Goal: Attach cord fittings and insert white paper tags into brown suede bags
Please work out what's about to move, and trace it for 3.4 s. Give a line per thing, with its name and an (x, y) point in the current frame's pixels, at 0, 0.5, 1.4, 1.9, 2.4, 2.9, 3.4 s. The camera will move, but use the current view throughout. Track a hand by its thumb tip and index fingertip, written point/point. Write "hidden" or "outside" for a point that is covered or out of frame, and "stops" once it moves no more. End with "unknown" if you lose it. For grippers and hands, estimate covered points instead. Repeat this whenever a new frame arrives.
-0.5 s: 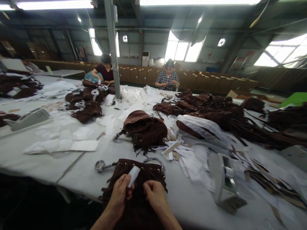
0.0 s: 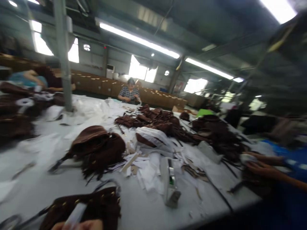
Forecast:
brown suede fringed bag: (84, 212) (84, 212) (84, 212) (78, 219) (77, 224) (76, 225) outside
coiled wrapped strap: (10, 224) (10, 224) (23, 212) (87, 176) (85, 197) hidden hidden

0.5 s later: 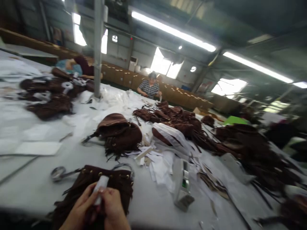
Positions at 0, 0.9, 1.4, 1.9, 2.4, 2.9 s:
brown suede fringed bag: (96, 198) (96, 198) (97, 190) (97, 195) (96, 196) (96, 200)
coiled wrapped strap: (58, 174) (60, 171) (107, 157) (104, 174) hidden hidden
left hand: (99, 190)/(99, 184) (57, 165)/(53, 172) (103, 159)/(106, 150) (97, 179)/(103, 172) (94, 176)/(98, 177) (103, 188)/(103, 177)
right hand: (98, 184)/(93, 197) (118, 156)/(117, 158) (113, 171)/(113, 170) (111, 177)/(114, 176) (112, 176)/(113, 175) (124, 165)/(120, 164)

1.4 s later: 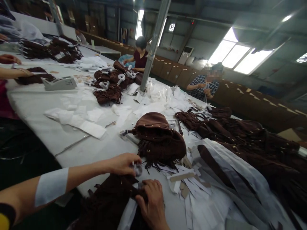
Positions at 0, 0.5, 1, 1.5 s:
brown suede fringed bag: (120, 204) (118, 211) (117, 210) (116, 220)
coiled wrapped strap: (138, 169) (131, 191) hidden hidden
left hand: (133, 172)/(139, 161) (123, 195)/(130, 188) (120, 187)/(124, 191) (126, 215)/(129, 192)
right hand: (140, 193)/(141, 191) (137, 201)/(140, 201) (138, 198)/(140, 197) (156, 197)/(150, 190)

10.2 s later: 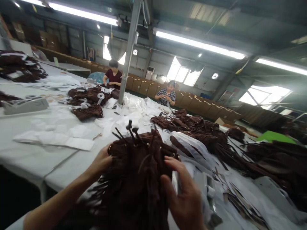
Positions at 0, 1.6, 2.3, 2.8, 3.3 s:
brown suede fringed bag: (137, 182) (131, 195) (123, 187) (130, 194) (131, 194)
left hand: (122, 152)/(122, 148) (129, 165)/(135, 174) (132, 170)/(130, 184) (139, 169)/(138, 174) (136, 180)/(138, 186)
right hand: (163, 176)/(164, 163) (138, 159)/(134, 164) unknown

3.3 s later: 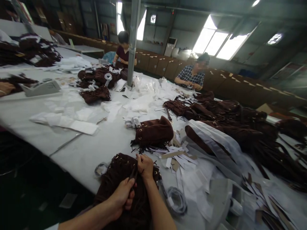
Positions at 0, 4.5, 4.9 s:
brown suede fringed bag: (126, 190) hidden (123, 183)
white paper wrapper: hidden (138, 104) (117, 171)
left hand: (133, 176)/(135, 183) (138, 101)/(137, 103) (112, 165)/(119, 165)

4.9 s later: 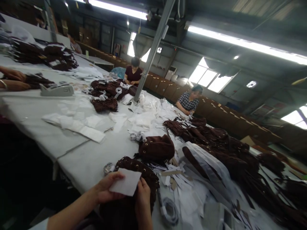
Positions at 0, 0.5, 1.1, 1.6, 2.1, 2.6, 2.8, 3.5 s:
brown suede fringed bag: (130, 195) (124, 203) (125, 201) (126, 200) (127, 198) (127, 194) (128, 194) (128, 192)
white paper wrapper: (126, 182) (129, 174) (135, 180) (136, 181) (136, 177) (134, 175) (135, 175) (132, 176)
left hand: (124, 175)/(129, 176) (128, 172)/(133, 171) (137, 180)/(137, 180) (138, 173)/(138, 178) (137, 180)/(138, 180) (137, 177)/(137, 179) (137, 179)/(135, 181) (132, 183)/(136, 177)
right hand: (138, 176)/(135, 175) (144, 174)/(144, 174) (138, 186)/(138, 182) (140, 185)/(138, 183) (141, 183)/(139, 181) (139, 184)/(137, 181) (138, 184)/(137, 181) (136, 186)/(135, 181)

